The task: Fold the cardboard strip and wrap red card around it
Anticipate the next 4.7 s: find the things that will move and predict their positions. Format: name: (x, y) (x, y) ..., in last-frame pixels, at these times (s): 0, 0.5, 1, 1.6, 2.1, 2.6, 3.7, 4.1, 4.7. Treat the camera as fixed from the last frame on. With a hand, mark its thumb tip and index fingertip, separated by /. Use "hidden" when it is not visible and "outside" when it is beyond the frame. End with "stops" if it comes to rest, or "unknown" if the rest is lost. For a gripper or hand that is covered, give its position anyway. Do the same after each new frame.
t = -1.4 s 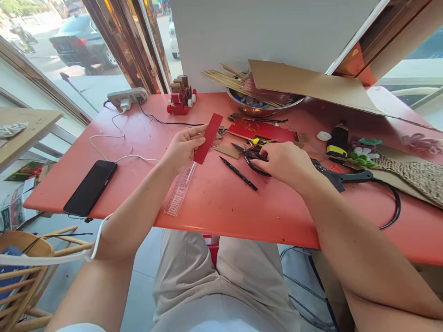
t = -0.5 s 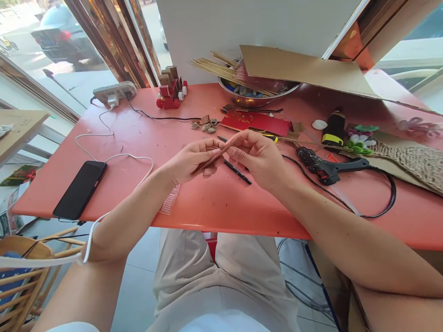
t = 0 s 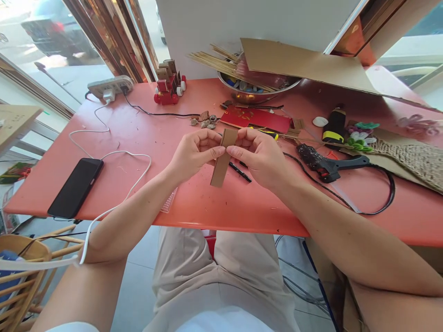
left hand: (234, 152)/(222, 146) (228, 152)/(220, 147) (226, 151)/(219, 146) (225, 147)/(214, 142) (233, 153)/(219, 143) (231, 152)/(215, 148) (231, 150)/(217, 148) (232, 150)/(218, 148) (234, 151)/(221, 149)
right hand: (214, 150)/(228, 146) (223, 152)/(226, 144) (222, 152)/(224, 145) (221, 148)/(228, 142) (224, 145)/(228, 141) (224, 149)/(227, 144) stops

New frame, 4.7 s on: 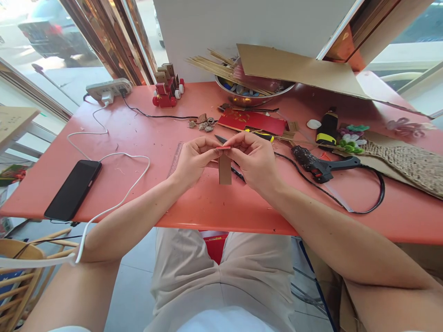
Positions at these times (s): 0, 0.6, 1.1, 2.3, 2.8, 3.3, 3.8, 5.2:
red and brown cardboard strip: (225, 164) (227, 160) (223, 162) (225, 153) (224, 151) (221, 158) (223, 154) (221, 148)
left hand: (231, 153)/(218, 151) (236, 148)/(224, 163) (241, 154)/(229, 163) (224, 156)/(215, 164) (227, 155)/(217, 166) (232, 164)/(223, 176) (251, 162)/(217, 168) (236, 166)/(225, 159)
right hand: (220, 151)/(225, 150) (224, 150)/(222, 151) (216, 151)/(221, 153) (217, 155)/(222, 155) (221, 149)/(222, 153) (218, 151)/(229, 159) (222, 136)/(243, 157) (209, 143)/(219, 165)

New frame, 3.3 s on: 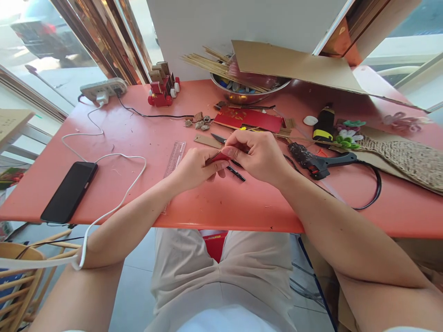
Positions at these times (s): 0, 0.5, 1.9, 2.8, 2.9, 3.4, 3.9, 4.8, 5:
red and brown cardboard strip: (217, 157) (219, 153) (217, 147) (214, 143) (213, 142) (211, 139) (212, 142) (208, 143) (208, 142)
left hand: (228, 163)/(220, 175) (246, 161)/(213, 167) (230, 164)/(221, 158) (226, 149)/(220, 145) (223, 149)/(219, 144) (217, 146)/(215, 138) (234, 147)/(215, 151) (230, 149)/(214, 150) (231, 150)/(213, 152)
right hand: (214, 150)/(225, 158) (216, 135)/(239, 155) (203, 142)/(215, 164) (215, 150)/(211, 162) (216, 151)/(211, 161) (200, 153)/(215, 160) (201, 153)/(218, 163) (204, 154)/(218, 161) (206, 149)/(219, 163)

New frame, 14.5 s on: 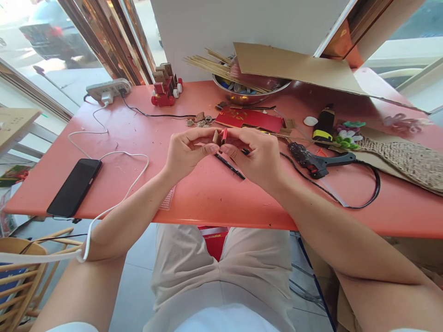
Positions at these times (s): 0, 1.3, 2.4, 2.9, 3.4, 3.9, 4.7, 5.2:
red and brown cardboard strip: (220, 138) (214, 143) (216, 154) (218, 154) (216, 153) (220, 154) (192, 125) (205, 135)
black pen: (229, 165) (229, 165) (229, 165) hidden hidden hidden (222, 160) (231, 146)
left hand: (228, 151)/(220, 138) (231, 143)/(214, 150) (226, 151)/(214, 159) (223, 143)/(205, 160) (223, 139)/(201, 160) (225, 137)/(202, 162) (188, 102)/(177, 138) (209, 118)/(193, 146)
right hand: (212, 144)/(210, 144) (212, 148)/(221, 160) (206, 158)/(234, 167) (204, 153)/(237, 167) (207, 158)/(226, 175) (211, 144)/(234, 172) (216, 162)/(215, 155) (227, 147)/(225, 148)

